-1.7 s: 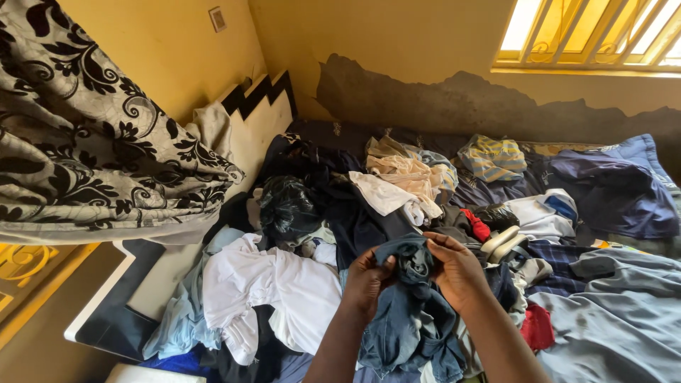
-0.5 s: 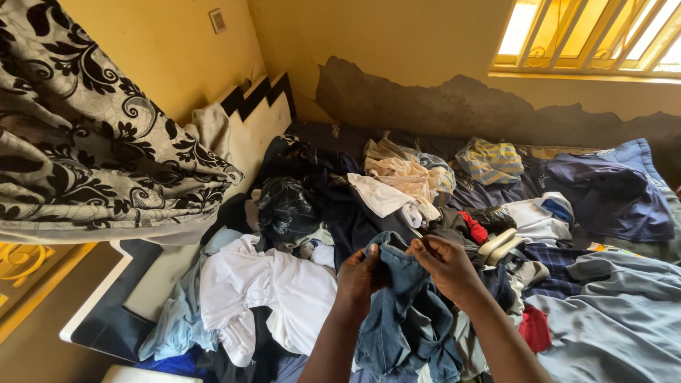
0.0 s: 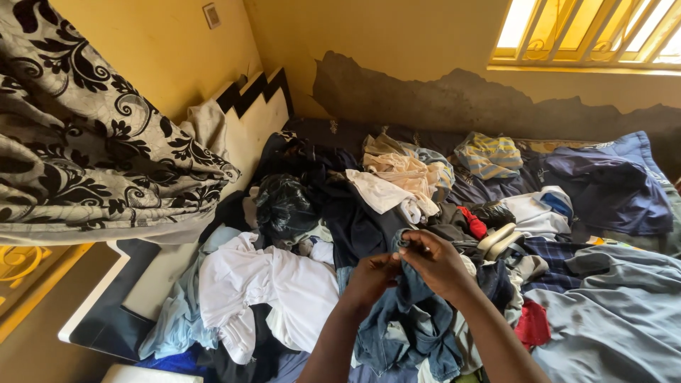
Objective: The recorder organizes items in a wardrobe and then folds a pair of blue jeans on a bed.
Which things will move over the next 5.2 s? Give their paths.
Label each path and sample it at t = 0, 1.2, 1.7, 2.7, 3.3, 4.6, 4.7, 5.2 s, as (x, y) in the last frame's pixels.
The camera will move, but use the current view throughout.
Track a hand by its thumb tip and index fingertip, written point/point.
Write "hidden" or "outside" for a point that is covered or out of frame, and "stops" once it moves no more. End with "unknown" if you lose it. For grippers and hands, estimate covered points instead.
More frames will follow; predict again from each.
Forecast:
blue jeans: (406, 317) (413, 296) (394, 307) (396, 299) (397, 299) (394, 297) (396, 299) (393, 305)
left hand: (398, 257)/(401, 268) (394, 339)/(388, 337) (408, 307)/(407, 312) (382, 264)/(372, 281) (382, 247)/(376, 244) (383, 263)/(382, 261) (382, 264)/(381, 262) (371, 264)/(367, 262)
right hand: (401, 253)/(402, 236) (454, 226)/(453, 210) (412, 329)/(397, 303) (410, 294)/(413, 274) (418, 259)/(411, 258) (392, 267)/(396, 248) (394, 271)/(402, 252) (389, 269)/(406, 267)

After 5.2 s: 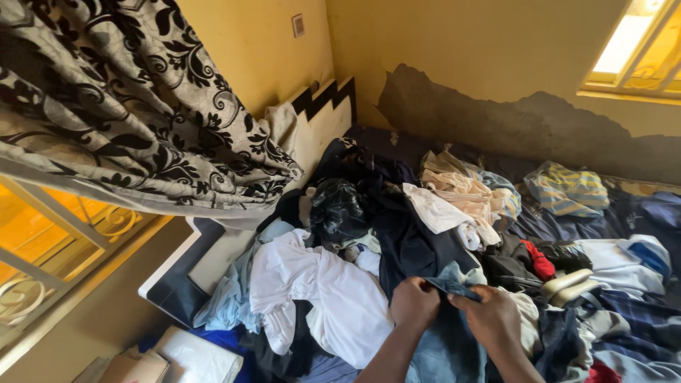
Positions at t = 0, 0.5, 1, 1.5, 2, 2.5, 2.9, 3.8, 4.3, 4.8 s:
blue jeans: (450, 335) (431, 331) (439, 319) (452, 311) (464, 313) (466, 325) (441, 346) (442, 339) (443, 338) (444, 347)
left hand: (431, 287)/(426, 284) (397, 276)/(397, 274) (421, 272)/(428, 258) (441, 321)/(436, 302) (457, 342)/(455, 320) (443, 329)/(457, 305) (412, 301)/(418, 299) (407, 286)/(421, 279) (435, 286)/(434, 273) (449, 307)/(448, 303)
right hand: (451, 297)/(469, 298) (443, 300)/(455, 304) (443, 304)/(452, 282) (484, 275)/(482, 266) (504, 268)/(503, 258) (494, 285)/(489, 268) (459, 350)/(442, 320) (465, 343)/(449, 309) (466, 337)/(449, 307) (429, 295)/(440, 276)

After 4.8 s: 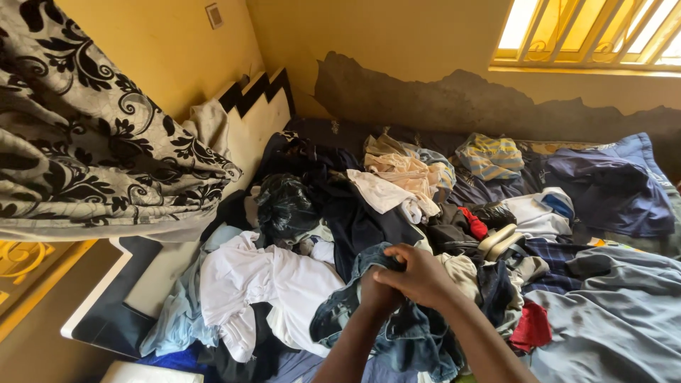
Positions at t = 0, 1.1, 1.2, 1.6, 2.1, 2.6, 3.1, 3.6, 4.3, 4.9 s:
blue jeans: (399, 319) (396, 320) (398, 320) (413, 296) (406, 276) (400, 256) (407, 203) (400, 244) (398, 274) (404, 275)
left hand: (401, 280)/(400, 277) (400, 280)/(405, 267) (399, 278)/(402, 270) (411, 288)/(411, 281) (387, 245)/(388, 236) (361, 181)/(364, 169) (362, 86)/(355, 75) (378, 137)/(386, 129) (411, 166)/(415, 162) (419, 189)/(420, 173)
right hand: (379, 274)/(387, 253) (382, 267)/(396, 258) (383, 264)/(393, 251) (445, 211)/(443, 203) (454, 222)/(459, 191) (459, 178)/(466, 177) (468, 75)/(478, 65) (422, 161)/(418, 152) (422, 188)/(421, 176) (426, 184)/(421, 172)

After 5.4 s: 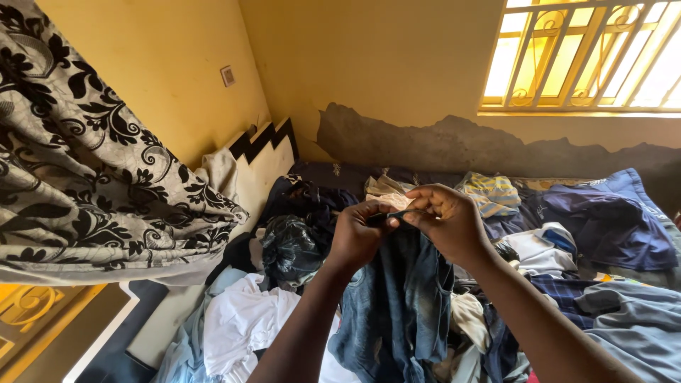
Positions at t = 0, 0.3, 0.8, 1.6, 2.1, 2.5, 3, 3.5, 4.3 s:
blue jeans: (394, 300) (400, 301) (399, 304) (391, 307) (393, 307) (393, 310) (399, 292) (395, 219) (382, 243)
left hand: (397, 221)/(394, 212) (397, 218)/(395, 215) (394, 223)/(393, 215) (382, 217)/(377, 209) (388, 221)/(386, 215) (388, 244)/(387, 250) (331, 244)/(320, 236) (323, 167)/(308, 166) (317, 200)/(299, 202)
right hand: (408, 216)/(408, 197) (410, 214)/(413, 197) (407, 228)/(402, 215) (407, 235)/(390, 214) (404, 238)/(400, 226) (415, 252)/(427, 250) (448, 244)/(473, 225) (471, 153)/(518, 142) (435, 177)/(450, 172)

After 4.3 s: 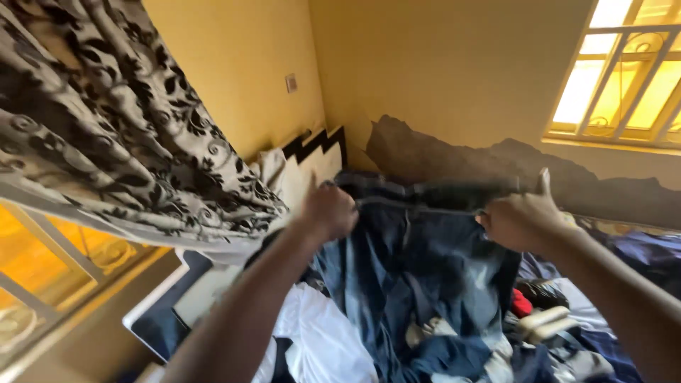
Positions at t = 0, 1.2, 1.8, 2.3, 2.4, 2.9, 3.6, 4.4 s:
blue jeans: (415, 271) (409, 234) (410, 228) (395, 252) (396, 258) (402, 286) (406, 308) (404, 337)
left hand: (359, 219)/(343, 217) (348, 215)/(324, 197) (347, 203)/(326, 197) (341, 215)/(345, 210) (341, 215)/(345, 211) (357, 221)/(365, 221) (375, 241)/(373, 242) (354, 281)/(326, 264)
right hand: (480, 216)/(498, 213) (488, 217)/(508, 214) (489, 212)/(504, 197) (460, 229)/(456, 220) (458, 235)/(455, 223) (455, 240)/(459, 226) (451, 259)/(457, 257) (473, 330)/(502, 297)

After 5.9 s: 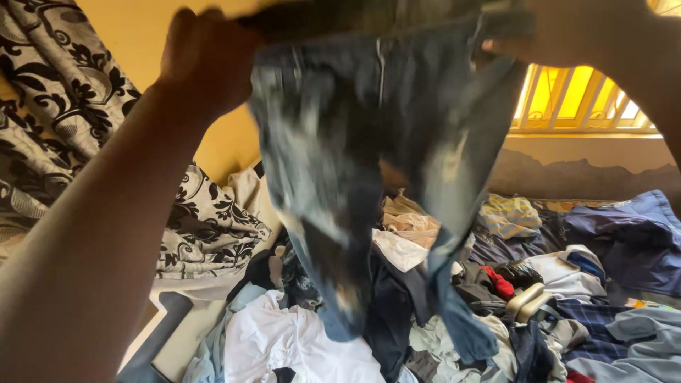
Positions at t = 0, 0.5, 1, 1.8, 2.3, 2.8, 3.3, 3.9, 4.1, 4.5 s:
blue jeans: (381, 149) (380, 222) (391, 220) (404, 243) (404, 256) (413, 274) (406, 272) (401, 297) (402, 288) (401, 281)
left hand: (238, 73)/(243, 53) (290, 164)/(277, 118) (298, 157)/(282, 147) (298, 188)/(290, 184) (287, 190)/(287, 189) (285, 212)/(296, 206) (341, 196)/(342, 193) (398, 209)/(391, 193) (385, 215)/(393, 199) (353, 219)/(380, 206)
right hand: (491, 59)/(505, 22) (468, 120)/(475, 96) (494, 123)/(494, 97) (507, 143)/(503, 117) (508, 175)/(516, 169) (539, 196)/(527, 192) (447, 188)/(445, 181) (412, 175)/(390, 193) (420, 209)/(401, 192) (428, 248)/(427, 229)

